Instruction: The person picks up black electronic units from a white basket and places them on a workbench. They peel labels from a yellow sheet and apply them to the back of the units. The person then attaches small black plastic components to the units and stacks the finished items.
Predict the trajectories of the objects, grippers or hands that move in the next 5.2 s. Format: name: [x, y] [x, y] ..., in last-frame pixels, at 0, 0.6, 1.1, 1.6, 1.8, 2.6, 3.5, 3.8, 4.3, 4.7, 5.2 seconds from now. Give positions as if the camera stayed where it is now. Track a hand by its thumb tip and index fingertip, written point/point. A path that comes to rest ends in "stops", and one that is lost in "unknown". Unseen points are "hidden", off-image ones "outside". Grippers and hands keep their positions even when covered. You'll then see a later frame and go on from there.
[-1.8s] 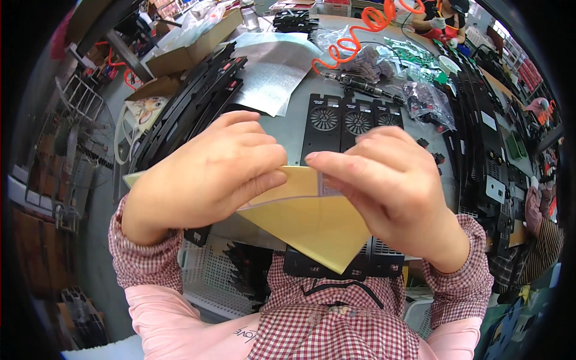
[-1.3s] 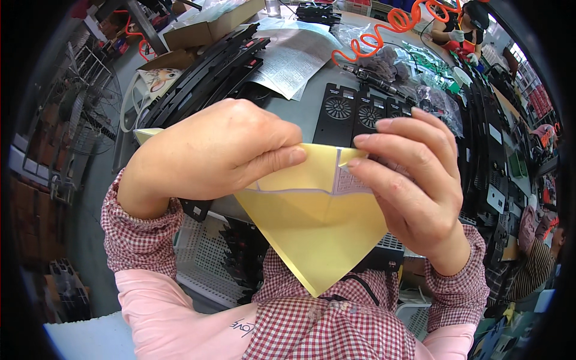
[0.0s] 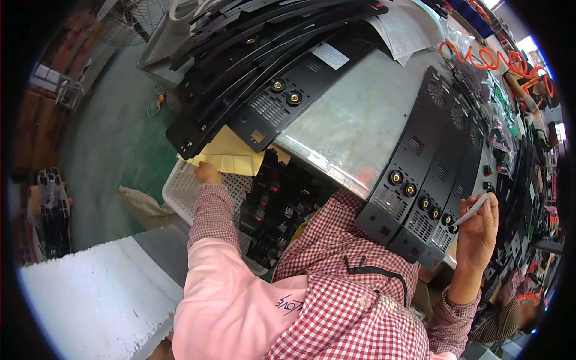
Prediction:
silver rating label: [472, 210] [431, 203] [437, 213] [442, 175] [437, 165] [428, 127] [424, 132] stops
left hand: [210, 164]/[205, 163] [284, 200]/[281, 194] [409, 212]/[405, 200] [416, 175]/[410, 172] [416, 164]/[410, 162] [411, 120]/[403, 117] [404, 127]/[399, 123] stops
right hand: [488, 207]/[488, 193] [443, 201]/[443, 192] [433, 203]/[433, 197] [464, 175]/[451, 157] [451, 173]/[436, 164] [434, 134]/[433, 141] [429, 141]/[433, 150] stops

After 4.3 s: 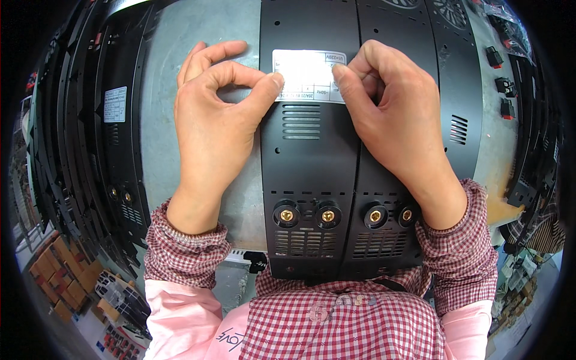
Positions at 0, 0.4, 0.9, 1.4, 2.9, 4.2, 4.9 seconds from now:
right hand: [344, 76]/[363, 85] [344, 76]/[363, 84] [344, 75]/[363, 83] [340, 77]/[361, 82] [386, 25]/[376, 41] [375, 36]/[372, 48] [378, 34]/[375, 49]

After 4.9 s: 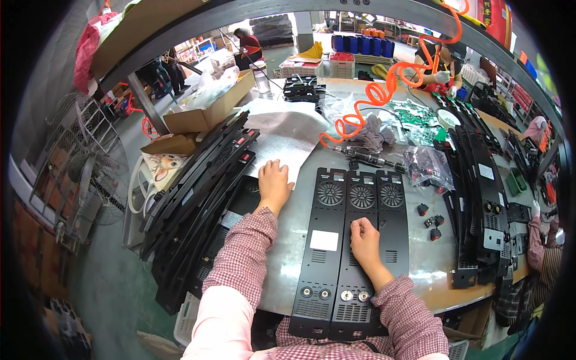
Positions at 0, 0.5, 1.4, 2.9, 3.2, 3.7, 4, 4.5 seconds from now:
sheet of silver labels: [284, 139] [282, 140] [284, 134] [345, 273] [355, 287] [377, 293] [393, 316] outside
left hand: [290, 182]/[285, 170] [278, 182]/[284, 170] [277, 163]/[275, 164] [357, 312]/[358, 294] [350, 241]/[353, 208] [364, 259]/[373, 230] [358, 317]/[369, 272] [353, 352]/[396, 325]
right hand: [354, 221]/[354, 228] [353, 222]/[352, 229] [352, 222]/[352, 229] [406, 251]/[402, 238] [420, 263]/[416, 250] [431, 285]/[428, 269] [443, 307]/[442, 291] [469, 345]/[499, 315]

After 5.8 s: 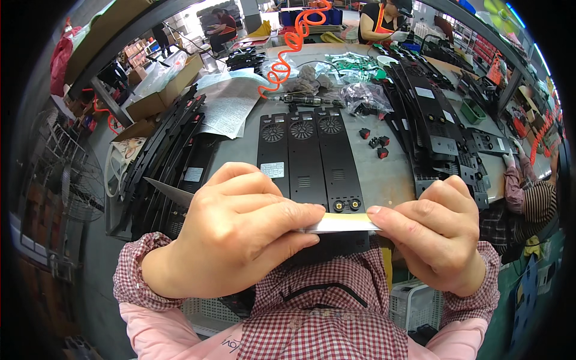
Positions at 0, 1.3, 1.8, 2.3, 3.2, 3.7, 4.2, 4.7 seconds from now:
sheet of silver labels: [328, 232] [369, 248] [393, 264] [429, 264] [350, 284] [340, 257] [326, 235] [320, 235]
left hand: [304, 242]/[316, 213] [324, 228]/[321, 226] [259, 229]/[246, 221] [232, 293]/[260, 290] [280, 259]/[281, 257] [312, 215]/[312, 218] [302, 192]/[310, 202] [298, 195]/[305, 204]
right hand: [389, 231]/[379, 211] [420, 244]/[447, 186] [462, 261]/[470, 256] [451, 292]/[453, 282] [391, 279]/[390, 265] [337, 224]/[338, 214] [314, 201]/[310, 191] [310, 205]/[308, 195]

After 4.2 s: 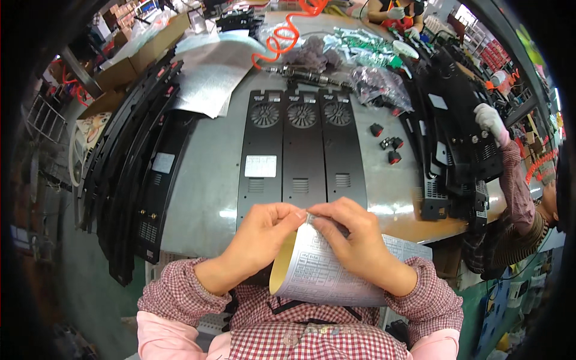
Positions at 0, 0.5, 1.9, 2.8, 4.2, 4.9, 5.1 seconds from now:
sheet of silver labels: [328, 268] [319, 263] [325, 243] stops
silver rating label: [317, 236] [305, 225] [313, 177] [314, 157] [304, 166] stops
left hand: [304, 213]/[310, 222] [294, 207]/[302, 218] [304, 176]/[297, 175] [300, 164]/[295, 165] [287, 177]/[280, 178] stops
right hand: [318, 225]/[314, 211] [310, 223]/[309, 211] [320, 166]/[319, 160] [332, 162]/[333, 157] [318, 165]/[323, 158] [317, 167]/[319, 159] unknown

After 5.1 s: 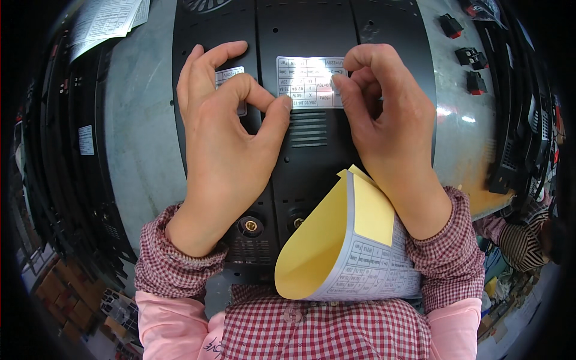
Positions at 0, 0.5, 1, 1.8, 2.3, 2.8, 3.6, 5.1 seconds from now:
sheet of silver labels: [351, 247] [351, 247] [351, 247] [351, 247] [351, 247] [383, 276] [395, 298] hidden
silver rating label: hidden hidden hidden hidden hidden hidden [431, 294] [476, 210]
left hand: [274, 104]/[259, 112] [275, 104]/[260, 112] [274, 103]/[260, 112] [272, 104]/[259, 106] [323, 143]/[349, 93] [381, 234]/[388, 173] [373, 275]/[356, 249] [414, 210]/[415, 164]

